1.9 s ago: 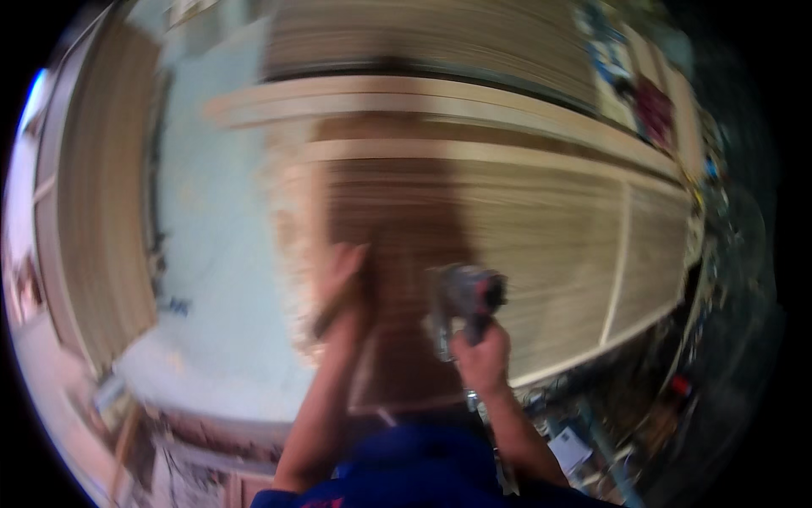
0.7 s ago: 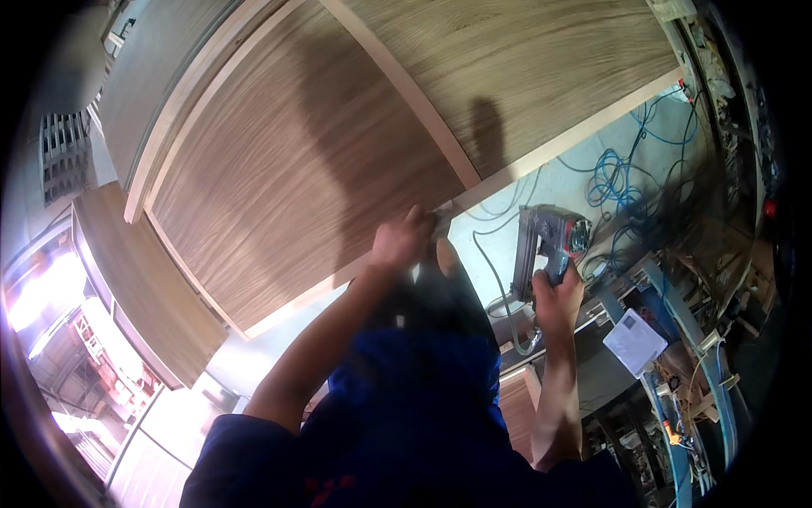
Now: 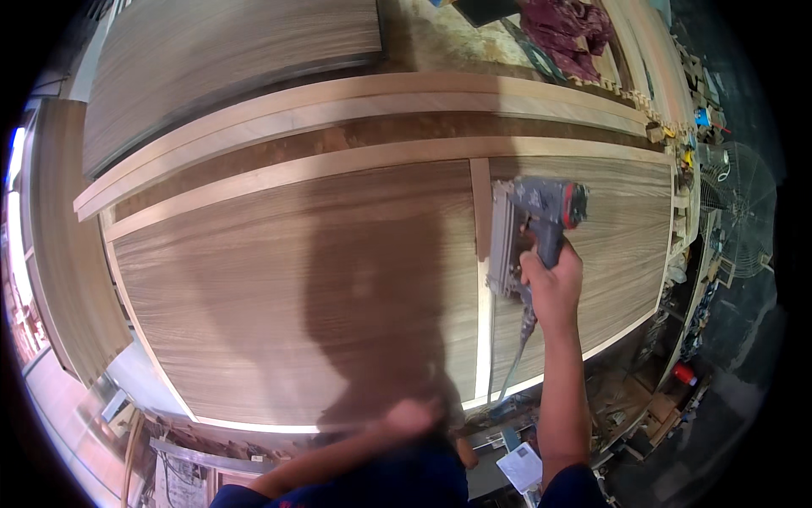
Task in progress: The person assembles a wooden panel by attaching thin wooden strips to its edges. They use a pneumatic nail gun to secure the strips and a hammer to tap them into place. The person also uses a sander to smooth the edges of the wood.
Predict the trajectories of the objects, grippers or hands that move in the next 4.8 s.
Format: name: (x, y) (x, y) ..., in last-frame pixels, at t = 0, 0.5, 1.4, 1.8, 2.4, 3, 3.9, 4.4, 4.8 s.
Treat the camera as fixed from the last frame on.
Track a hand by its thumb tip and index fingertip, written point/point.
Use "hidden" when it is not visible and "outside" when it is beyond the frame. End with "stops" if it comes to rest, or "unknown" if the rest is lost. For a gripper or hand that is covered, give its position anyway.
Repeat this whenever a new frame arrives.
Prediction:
gray pneumatic nail gun: (533, 226) (505, 189) (513, 198) (513, 202) (535, 272) (548, 329) (544, 337) stops
wide putty knife with wooden handle: (454, 432) (459, 436) (461, 439) (462, 438) (462, 439) (401, 398) (456, 431) (471, 399) (521, 262)
left hand: (431, 420)/(433, 410) (433, 424)/(434, 420) (436, 424)/(439, 418) (438, 423)/(438, 417) (442, 426)/(456, 412) (434, 387)/(433, 368) (434, 440)/(431, 436) (399, 415)/(395, 405) (362, 359)/(339, 336)
right hand: (527, 255)/(526, 241) (500, 222)/(501, 206) (506, 231)/(510, 215) (508, 238)/(512, 221) (526, 304)/(531, 283) (537, 352)/(552, 339) (437, 441)/(441, 433) (459, 398)/(462, 393) (499, 265)/(500, 274)

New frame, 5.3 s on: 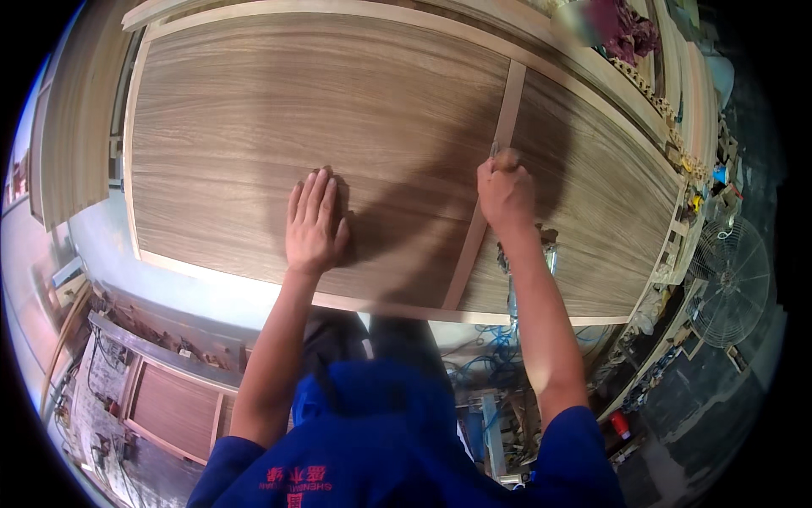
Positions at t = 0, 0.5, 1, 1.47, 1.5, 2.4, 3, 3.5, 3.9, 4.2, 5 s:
wide putty knife with wooden handle: (502, 157) (511, 165) (505, 159) (529, 166) (527, 165) (503, 210) (512, 212) (487, 182) (505, 297) (471, 338) (475, 343)
left hand: (343, 219)/(333, 177) (342, 222)/(334, 180) (338, 221)/(332, 181) (340, 218)/(334, 181) (341, 218)/(334, 181) (338, 225)/(334, 185) (333, 222)/(327, 184) (329, 216)/(324, 181) (333, 214)/(328, 178) (432, 260)/(442, 223) (429, 257)/(440, 219)
right hand: (490, 160)/(495, 173) (496, 171)/(498, 183) (492, 157)/(492, 177) (502, 161)/(497, 187) (503, 161)/(498, 187) (483, 200)/(484, 194) (478, 212)/(484, 206) (476, 183)/(480, 189) (478, 278)/(487, 259) (455, 322)/(455, 310) (462, 332)/(459, 330)

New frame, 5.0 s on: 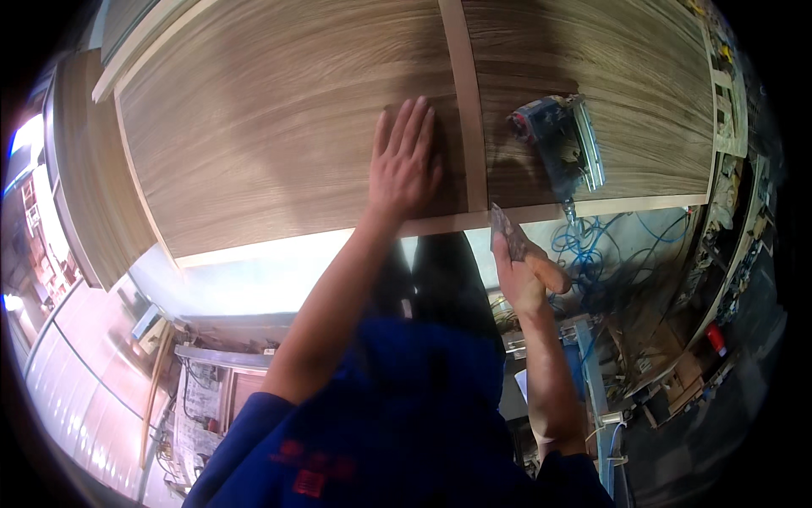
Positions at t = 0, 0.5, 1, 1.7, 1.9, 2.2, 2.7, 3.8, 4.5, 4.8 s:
wide putty knife with wooden handle: (521, 246) (490, 254) (470, 254) (520, 216) (505, 183) (403, 135) (409, 129) stops
left hand: (436, 159)/(427, 110) (351, 169)/(320, 135) (353, 173)/(321, 135) (351, 175)/(323, 138) (348, 178)/(319, 140) (346, 178)/(318, 145) (348, 179)/(333, 139) (448, 148)/(457, 111) (476, 185)/(501, 150) (487, 182)/(512, 148)
right hand: (503, 236)/(500, 236) (476, 240)/(476, 221) (470, 238)/(473, 227) (495, 228)/(490, 234) (471, 201)/(468, 211) (399, 167)/(412, 167) (469, 266)/(474, 258) (458, 258)/(458, 257) (432, 181)/(433, 179) (484, 111)/(493, 101)

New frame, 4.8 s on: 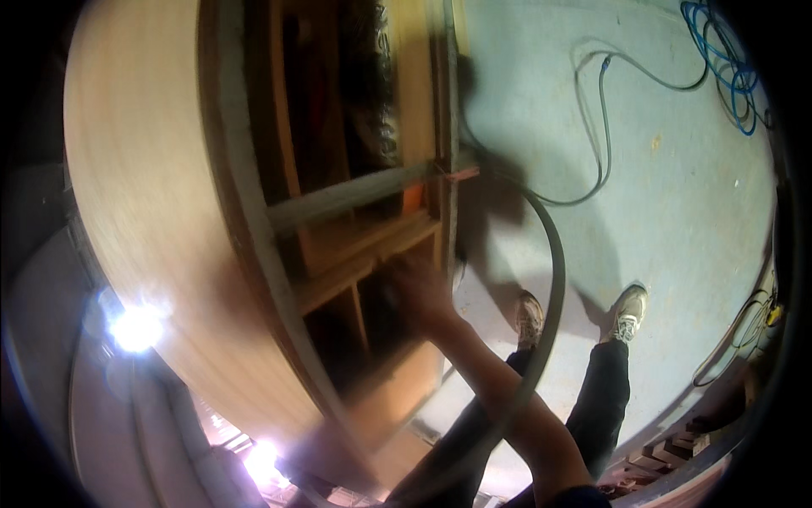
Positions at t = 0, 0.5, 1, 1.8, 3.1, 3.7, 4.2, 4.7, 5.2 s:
left hand: (322, 439)/(287, 408) (312, 431)/(278, 394) (322, 444)/(290, 407) unknown
right hand: (401, 282)/(390, 266) (377, 239)/(364, 223) (460, 293)/(456, 264) unknown

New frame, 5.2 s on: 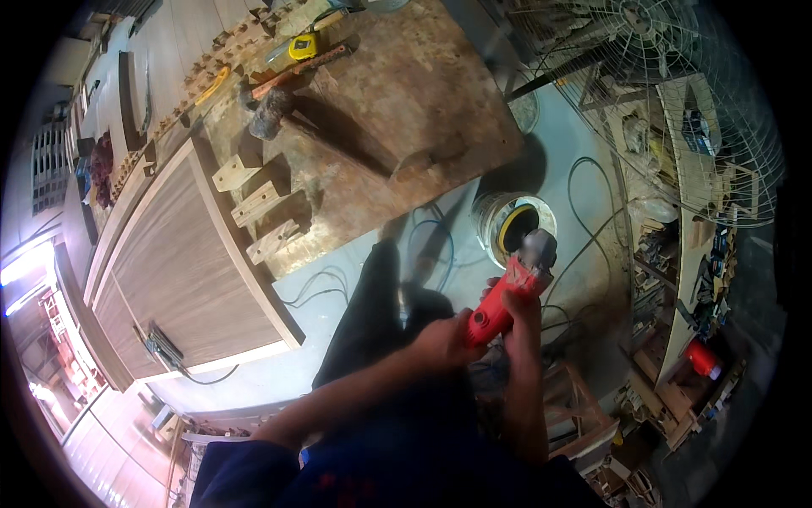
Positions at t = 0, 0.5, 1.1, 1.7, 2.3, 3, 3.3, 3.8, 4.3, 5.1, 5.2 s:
narrow metal scraper: (425, 163) (425, 163) (435, 171) (443, 209) (442, 203) (442, 201) (437, 202) (437, 199) (434, 191) (431, 186) (433, 184)
red angle grinder: (513, 286) (526, 256) (553, 228) (486, 200) (498, 195) (494, 200) (487, 201) (490, 192) (513, 192) (501, 188) (500, 187)
left hand: (484, 351)/(473, 323) (486, 316)/(472, 323) (436, 201)/(420, 190) (439, 224)/(434, 224) (440, 216)/(434, 213) (439, 218)/(436, 207) (439, 222)/(432, 209) (442, 222)/(432, 214) (434, 214)/(423, 210) stops
right hand: (505, 293)/(511, 268) (521, 247)/(533, 238) (538, 241)/(545, 217) (487, 220)/(495, 195) (491, 217)/(501, 194) (493, 222)/(503, 199) (491, 219)/(496, 192) (493, 210)/(497, 182) (509, 211)/(512, 186) (496, 208)/(501, 183) (494, 208)/(500, 183)

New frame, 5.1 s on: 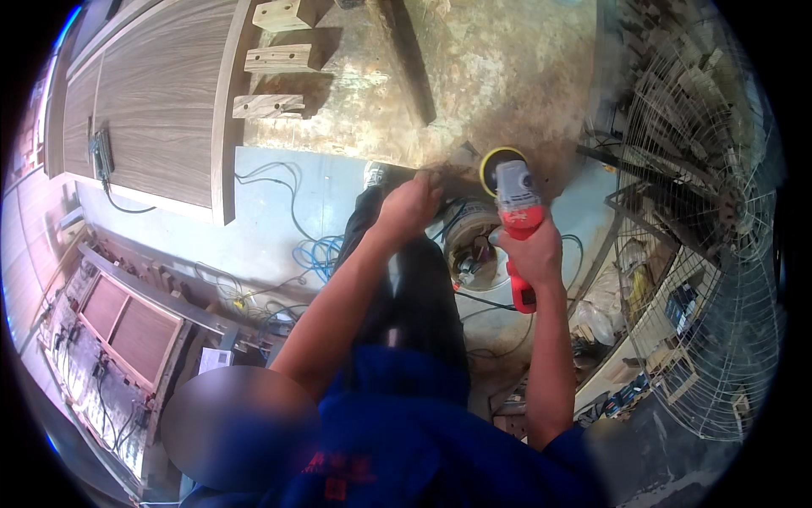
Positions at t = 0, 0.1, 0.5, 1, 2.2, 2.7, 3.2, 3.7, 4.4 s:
narrow metal scraper: (453, 163) (455, 162) (455, 164) (445, 203) (314, 336) hidden hidden hidden hidden
red angle grinder: (519, 218) (519, 217) (526, 224) (543, 258) (353, 367) (329, 327) (471, 269) (487, 244) (484, 246)
left hand: (439, 192)/(427, 184) (440, 192)/(428, 183) (440, 191)/(428, 180) (448, 241)/(440, 237) (303, 380)/(306, 361) (279, 325)/(275, 311) (231, 286)/(228, 281) (246, 308)/(236, 295) (238, 310)/(233, 307)
right hand: (499, 230)/(519, 213) (498, 230)/(518, 212) (503, 235)/(523, 217) (539, 256)/(536, 238) (366, 381)/(370, 349) (321, 324)/(330, 317) (467, 259)/(474, 262) (489, 236)/(495, 244) (486, 236)/(488, 241)

